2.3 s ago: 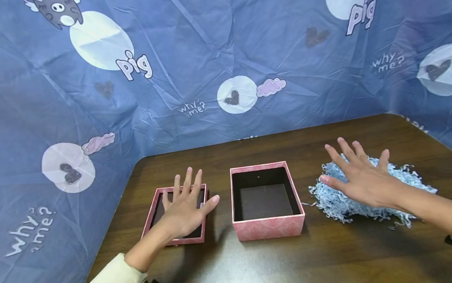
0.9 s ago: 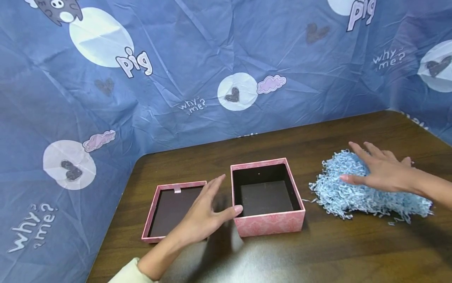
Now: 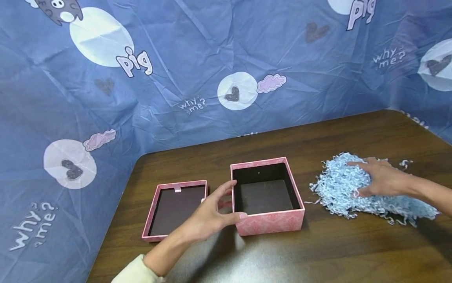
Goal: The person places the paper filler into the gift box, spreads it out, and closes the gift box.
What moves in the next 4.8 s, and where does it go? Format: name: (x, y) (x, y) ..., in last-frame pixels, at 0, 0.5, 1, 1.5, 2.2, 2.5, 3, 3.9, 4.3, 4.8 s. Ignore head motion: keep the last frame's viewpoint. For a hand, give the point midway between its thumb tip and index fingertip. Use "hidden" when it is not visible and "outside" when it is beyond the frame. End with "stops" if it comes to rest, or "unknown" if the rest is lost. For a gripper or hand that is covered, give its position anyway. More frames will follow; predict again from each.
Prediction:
light blue shredded paper filler: (366, 190) (367, 192) (371, 186) (374, 169) (372, 156) (367, 150) (349, 142) (296, 154) (278, 163) (267, 175)
right hand: (341, 178) (345, 176) (354, 165) (360, 148) (360, 133) (355, 128) (339, 120) (286, 137) (267, 150) (255, 171)

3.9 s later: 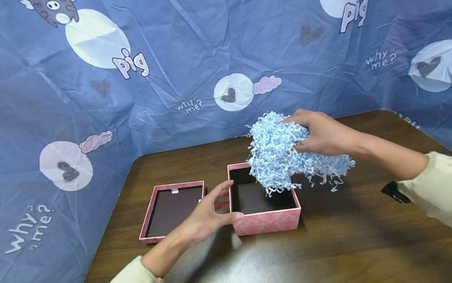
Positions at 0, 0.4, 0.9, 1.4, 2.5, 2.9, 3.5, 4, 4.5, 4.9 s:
light blue shredded paper filler: (291, 154) (274, 163) (263, 175) (265, 182) (263, 190) (260, 194) (261, 190) stops
right hand: (281, 137) (264, 150) (251, 171) (247, 190) (241, 191) (245, 179) (239, 192) (239, 187) unknown

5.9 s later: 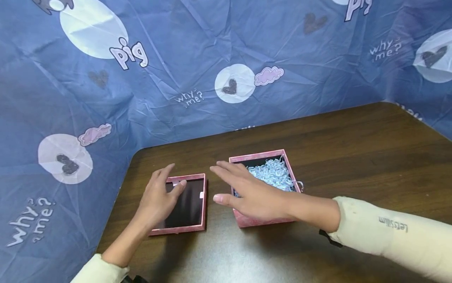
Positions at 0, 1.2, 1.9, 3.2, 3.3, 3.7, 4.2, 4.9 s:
pink gift box lid with ribbon: (177, 204) (176, 204) (176, 204) (171, 186) (171, 182) (181, 175) (211, 167) (256, 160)
left hand: (180, 171) (161, 196) (161, 196) (152, 176) (152, 173) (157, 166) (184, 160) (222, 155)
right hand: (211, 179) (195, 202) (194, 208) (188, 197) (187, 195) (200, 187) (235, 178) (278, 168)

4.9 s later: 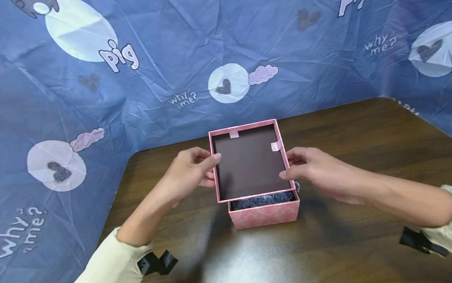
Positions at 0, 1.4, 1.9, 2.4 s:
pink gift box lid with ribbon: (251, 161) (255, 142) (255, 152) (259, 160)
left hand: (216, 157) (209, 145) (212, 158) (219, 180)
right hand: (274, 169) (288, 140) (287, 147) (286, 158)

